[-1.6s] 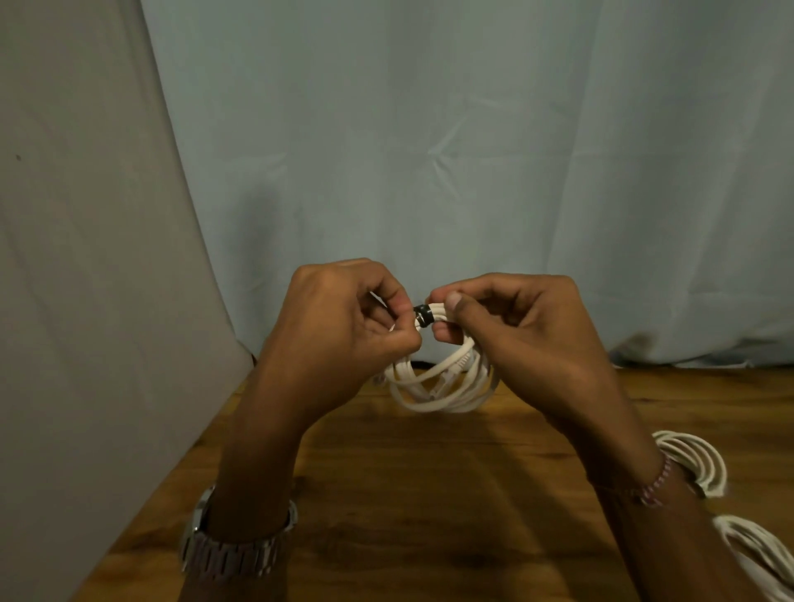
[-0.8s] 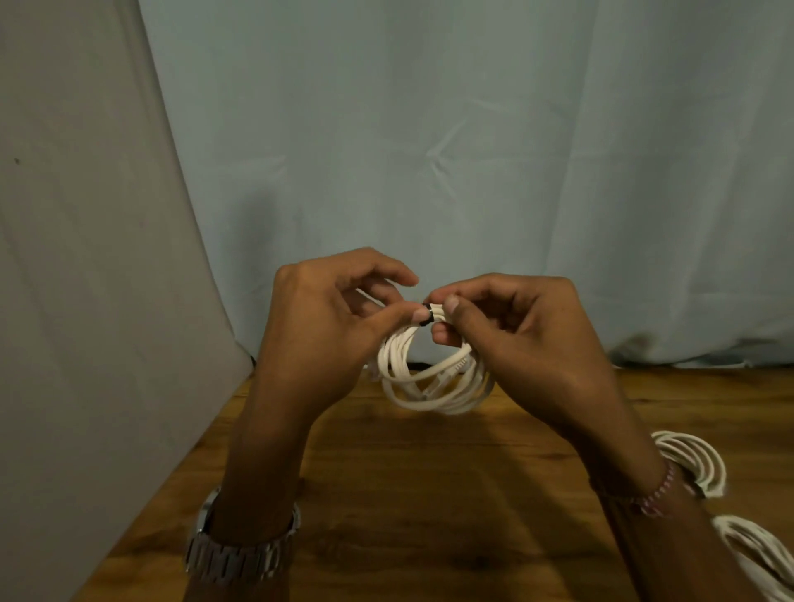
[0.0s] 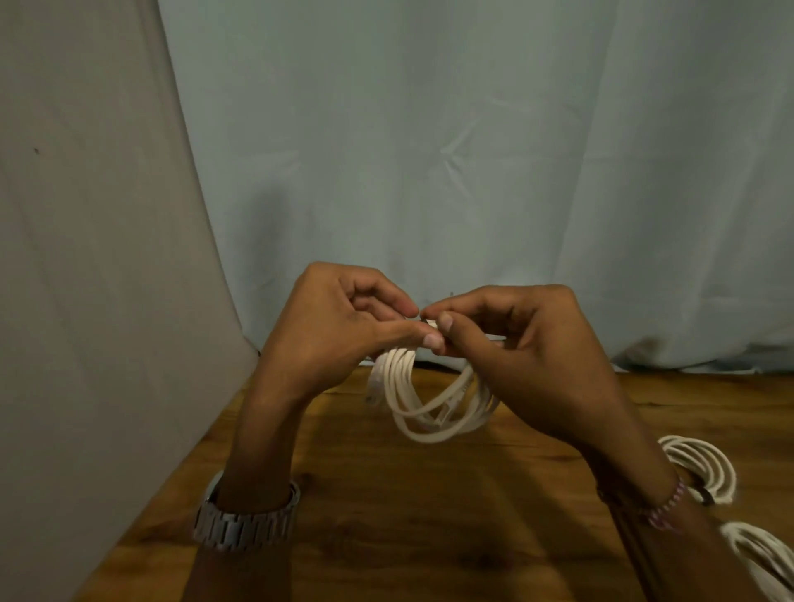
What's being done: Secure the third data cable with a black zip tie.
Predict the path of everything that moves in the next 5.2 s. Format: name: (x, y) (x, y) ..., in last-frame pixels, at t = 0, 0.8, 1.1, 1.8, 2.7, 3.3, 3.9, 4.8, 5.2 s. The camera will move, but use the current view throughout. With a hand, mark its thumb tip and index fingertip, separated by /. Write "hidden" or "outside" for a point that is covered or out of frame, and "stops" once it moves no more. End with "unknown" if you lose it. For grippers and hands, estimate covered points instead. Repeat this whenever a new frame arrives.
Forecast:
coiled white data cable: (434, 386) (442, 373) (444, 368) (446, 374) (459, 382) (447, 382) (426, 325) (438, 312) (436, 316)
left hand: (440, 337)/(416, 312) (424, 320)/(424, 312) (429, 313)/(429, 316) (430, 320)/(436, 322) (453, 327)/(447, 320) (438, 346)/(446, 346) (400, 287)/(407, 287) (400, 306)/(400, 303) (399, 299)/(404, 312)
right hand: (447, 316)/(428, 316) (456, 307)/(441, 303) (458, 306)/(443, 304) (455, 309)/(440, 306) (458, 313)/(455, 323) (463, 311)/(457, 332) (436, 332)/(446, 289) (441, 318)/(467, 291) (437, 328)/(461, 302)

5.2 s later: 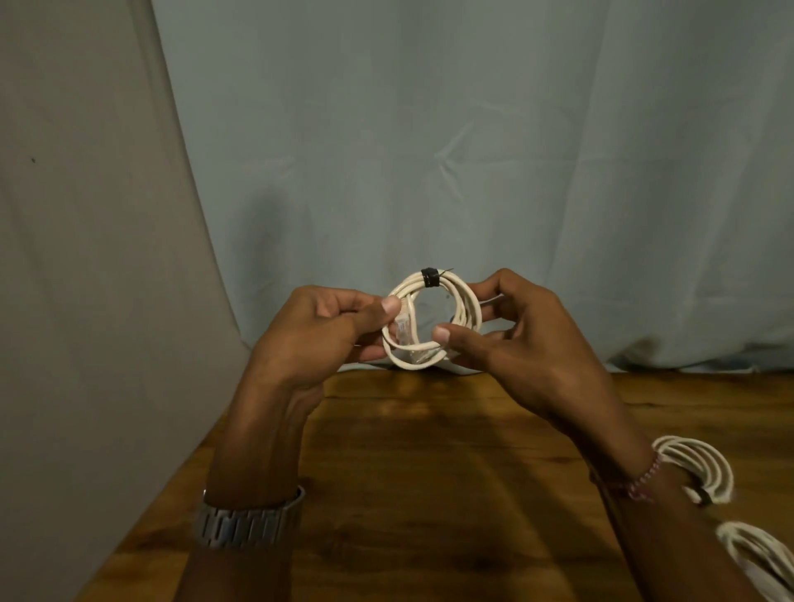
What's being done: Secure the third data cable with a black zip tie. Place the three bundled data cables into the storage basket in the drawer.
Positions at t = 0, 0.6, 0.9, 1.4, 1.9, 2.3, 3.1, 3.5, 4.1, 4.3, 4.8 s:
coiled white data cable: (432, 319) (431, 310) (437, 312) (454, 326) (474, 344) (502, 359) (597, 423) (575, 492) (568, 488) stops
coiled white data cable: (695, 469) (695, 469) (695, 469) (695, 469) (695, 469) (695, 469) (695, 469) (695, 469) (695, 469) (695, 469) (706, 496)
coiled white data cable: (760, 559) (760, 559) (760, 559) (760, 559) (760, 559) (760, 559) (760, 559) (760, 559) (760, 559) (757, 568) (786, 580)
left hand: (395, 302)/(401, 315) (407, 292)/(418, 291) (411, 286)/(431, 287) (428, 281)/(449, 300) (432, 292)/(473, 341) (466, 297)/(498, 351) (559, 389)/(560, 400) (540, 459)/(537, 486) (652, 442)/(631, 458) (692, 448)/(660, 454) (682, 469)/(672, 463)
right hand: (433, 331)/(457, 305) (447, 338)/(459, 296) (447, 292)/(437, 296) (466, 294)/(447, 300) (516, 299)/(460, 346) (546, 307)/(495, 351) (623, 412)/(638, 422) (609, 494)/(601, 500) (783, 514)/outside (769, 534)/(777, 547) (781, 558)/outside

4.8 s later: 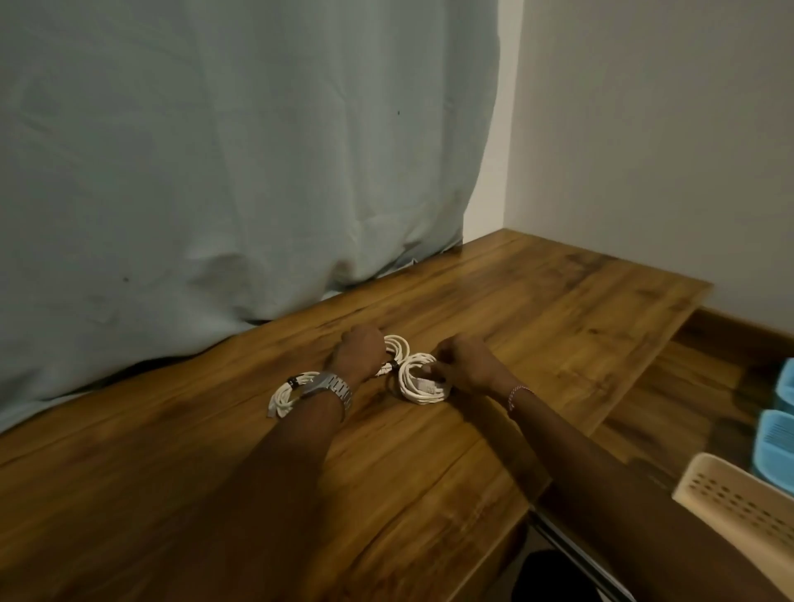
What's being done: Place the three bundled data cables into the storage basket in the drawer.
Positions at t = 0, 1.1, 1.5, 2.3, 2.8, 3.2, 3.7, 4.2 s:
coiled white data cable: (391, 354) (600, 346) (772, 399) outside (760, 592) outside (787, 599) (787, 599)
coiled white data cable: (423, 379) (705, 341) outside outside outside outside outside outside
left hand: (376, 344)/(372, 343) (602, 338)/(591, 334) outside/(779, 376) outside (776, 584)/(786, 583) (787, 600)/(788, 582) outside (583, 408)/(545, 324)
right hand: (421, 367)/(432, 373) (728, 342)/(744, 341) outside outside outside outside outside (625, 355)/(616, 326)

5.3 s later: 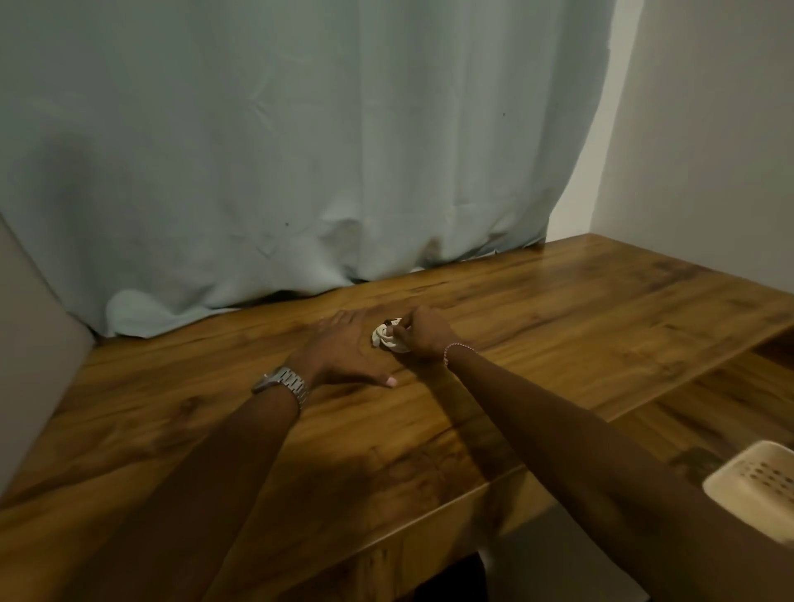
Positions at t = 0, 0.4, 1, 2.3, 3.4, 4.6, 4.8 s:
coiled white data cable: (391, 335) (421, 322) (620, 303) outside outside stops
wooden drawer: (720, 428) (720, 428) (720, 428) (720, 428) (720, 428) outside outside
left hand: (398, 380)/(366, 308) (422, 373)/(395, 303) (614, 371)/(612, 303) outside outside outside outside
right hand: (388, 326)/(397, 336) (424, 325)/(438, 307) (618, 309)/(626, 311) outside outside outside outside

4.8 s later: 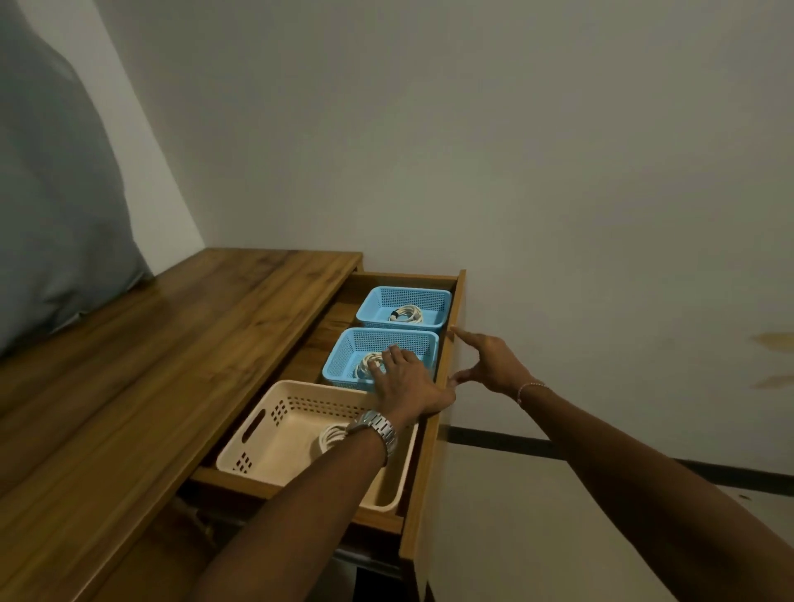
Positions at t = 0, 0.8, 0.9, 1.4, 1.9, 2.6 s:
wooden drawer: (347, 385) (308, 371) (306, 372) (303, 368) (296, 374) (291, 373)
left hand: (455, 384)/(401, 342) (343, 390)/(307, 342) (337, 399)/(301, 349) (309, 386)/(245, 349) (295, 399)/(234, 354) (284, 395)/(237, 355)
right hand: (450, 382)/(456, 329) (345, 369)/(358, 328) (337, 369)/(350, 325) (311, 392)/(263, 325) (297, 392)/(265, 332) (293, 393)/(269, 336)

